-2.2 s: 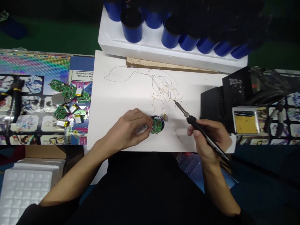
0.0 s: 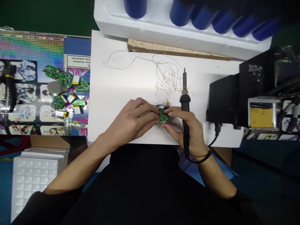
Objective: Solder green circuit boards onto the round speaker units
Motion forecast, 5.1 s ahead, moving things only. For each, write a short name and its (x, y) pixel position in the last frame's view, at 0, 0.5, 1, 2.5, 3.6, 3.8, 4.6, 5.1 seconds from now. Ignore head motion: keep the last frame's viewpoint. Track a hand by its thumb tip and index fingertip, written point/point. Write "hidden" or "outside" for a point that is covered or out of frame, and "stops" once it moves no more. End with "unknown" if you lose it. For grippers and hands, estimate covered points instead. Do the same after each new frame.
black soldering iron: (186, 108) (215, 116) (190, 150) (209, 147) (187, 114) (186, 113) (152, 101) (151, 106)
round blue speaker unit: (162, 112) (164, 113) (165, 113) (167, 113) (54, 10) outside outside outside
round green circuit board: (163, 116) (165, 116) (166, 116) (168, 113) outside outside outside outside
round blue speaker unit: (135, 7) (135, 7) (135, 7) (135, 7) (135, 7) (135, 7) outside (120, 117)
left hand: (156, 120)/(158, 120) (160, 118)/(159, 123) (160, 117)/(156, 121) (160, 116)/(159, 120) (55, 13)/(46, 7) outside outside (99, 115)/(98, 101)
right hand: (163, 126)/(169, 114) (217, 131)/(216, 112) (188, 151)/(193, 148) (208, 150)/(209, 145) (184, 117)/(187, 112) (184, 116)/(186, 112) (136, 116)/(138, 110) (135, 120)/(136, 113)

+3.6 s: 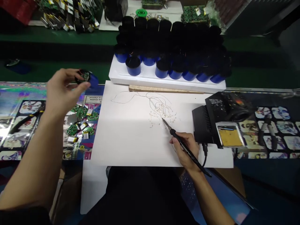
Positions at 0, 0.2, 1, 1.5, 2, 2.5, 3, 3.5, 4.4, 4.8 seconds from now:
black soldering iron: (176, 136) (175, 135) (145, 127) (145, 131) (155, 131) (171, 131) (175, 132) (172, 134) (169, 128) (170, 128)
round blue speaker unit: (89, 80) (89, 71) (60, 71) stops
round green circuit board: (84, 76) (85, 66) (55, 66) stops
round blue speaker unit: (133, 66) (133, 66) (123, 63) (121, 141) (121, 141) (122, 140) (148, 136) (150, 134) stops
round green circuit board: hidden hidden hidden hidden (74, 128) (148, 139) (156, 137) (154, 136) (150, 135) (150, 135)
left hand: (89, 80)/(84, 78) (92, 67)/(83, 68) (122, 72)/(113, 69) (104, 140)/(105, 128) (79, 131)/(71, 128) (125, 137)/(121, 125) (146, 134)/(147, 137) (146, 136)/(143, 130) (150, 139)/(150, 139) (148, 138)/(148, 138)
right hand: (173, 139)/(176, 134) (173, 138)/(175, 134) (133, 139)/(135, 134) (133, 143)/(134, 137) (137, 144)/(141, 137) (146, 149)/(156, 137) (156, 145)/(161, 134) (155, 145)/(156, 136) (153, 140)/(158, 134) (151, 139)/(159, 135)

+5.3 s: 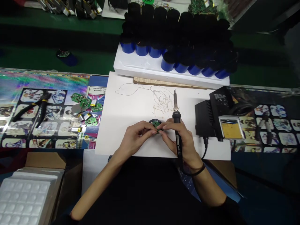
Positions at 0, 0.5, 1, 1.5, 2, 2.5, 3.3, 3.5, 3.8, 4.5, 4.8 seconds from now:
black soldering iron: (177, 122) (177, 120) (174, 122) (189, 128) (180, 134) (176, 135) (177, 135) (188, 130) (180, 123) (168, 123) (169, 124)
left hand: (156, 131)/(156, 131) (156, 131)/(156, 129) (155, 131)/(155, 132) (151, 130)/(153, 133) (150, 129)/(153, 133) (150, 130)/(152, 133) (149, 130)/(152, 133) (149, 130)/(152, 133) (151, 130)/(152, 133) stops
right hand: (162, 132)/(163, 129) (161, 132)/(165, 126) (160, 132)/(161, 129) (193, 136)/(192, 123) (179, 137)/(181, 132) (176, 137)/(177, 135) (177, 136)/(178, 134) (188, 130)/(191, 127) (173, 130)/(169, 121) (157, 131)/(156, 123) (158, 133)/(156, 124)

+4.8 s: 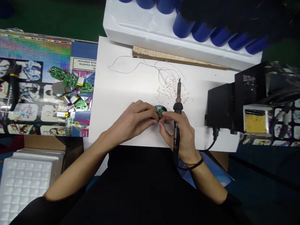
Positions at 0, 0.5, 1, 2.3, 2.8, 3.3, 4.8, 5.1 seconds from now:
black soldering iron: (178, 113) (208, 130) (181, 151) (184, 152) (211, 142) (226, 110) (189, 123) (193, 100)
round blue speaker unit: (161, 112) (162, 115) (163, 114) (162, 115) (164, 114) (164, 113) outside outside
round green circuit board: (160, 114) (162, 117) (162, 118) (162, 117) (163, 117) (164, 113) outside outside
round blue speaker unit: (184, 22) (184, 22) (184, 22) (184, 22) (184, 22) (184, 22) (156, 120) (161, 122)
round green circuit board: hidden hidden hidden hidden hidden hidden (43, 77) (119, 94)
left hand: (156, 121)/(157, 121) (157, 118)/(157, 120) (158, 119)/(160, 119) (157, 119)/(158, 119) (157, 119)/(158, 119) (157, 123)/(155, 120) (45, 80)/(42, 82) (107, 96)/(115, 102)
right hand: (162, 122)/(162, 113) (214, 139)/(220, 125) (178, 150)/(181, 150) (181, 153)/(183, 152) (198, 141)/(214, 140) (201, 117)/(204, 108) (166, 136)/(172, 134) (156, 123)/(170, 111)

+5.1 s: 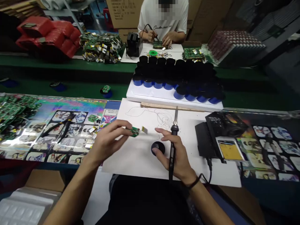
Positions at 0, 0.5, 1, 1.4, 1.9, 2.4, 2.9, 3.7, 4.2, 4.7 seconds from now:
black soldering iron: (174, 134) (186, 140) (188, 144) (178, 145) (179, 146) (176, 148) (179, 149) (191, 145) (185, 163) (181, 162)
round green circuit board: (135, 131) (163, 145) (166, 151) (161, 153) (164, 150) (161, 150) (161, 149) stops
left hand: (129, 133)/(132, 136) (156, 145)/(165, 146) (156, 141)/(155, 138) (153, 155)/(162, 143) (161, 156)/(161, 143) (158, 151)/(161, 149) (157, 152)/(159, 151) (156, 153)/(160, 153) stops
right hand: (155, 149)/(161, 140) (161, 153)/(174, 145) (165, 159)/(178, 151) (162, 159)/(166, 153) (167, 158)/(168, 152) (162, 160)/(166, 156) (164, 160)/(168, 157) (198, 152)/(198, 141) (185, 166)/(186, 160) (181, 163)/(182, 159)

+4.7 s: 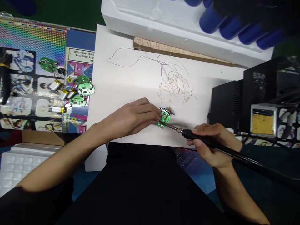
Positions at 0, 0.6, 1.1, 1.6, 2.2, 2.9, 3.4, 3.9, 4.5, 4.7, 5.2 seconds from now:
black soldering iron: (192, 136) (192, 135) (195, 136) (198, 131) (187, 114) (187, 154) (180, 153) (179, 153) (192, 158) (206, 148) (204, 120)
round green circuit board: (163, 117) (163, 118) (163, 118) (164, 119) (164, 116) (166, 116) (166, 116) (166, 116) (166, 116) (165, 116) (169, 116)
left hand: (158, 122)/(161, 123) (158, 122)/(161, 123) (159, 123)/(162, 124) (158, 123)/(161, 124) (158, 121)/(159, 122) (159, 120)/(163, 121) (160, 119)/(163, 121) (159, 119)/(163, 121) (160, 120)/(163, 121) (160, 120)/(163, 121) (163, 128)/(164, 113)
right hand: (191, 137)/(193, 133) (190, 137)/(193, 133) (196, 139)/(199, 134) (191, 139)/(197, 124) (168, 129)/(173, 122) (180, 157)/(186, 152) (175, 153)/(179, 152) (176, 154)/(176, 155) (185, 157)/(189, 158) (196, 149)/(206, 148) (197, 123)/(208, 117)

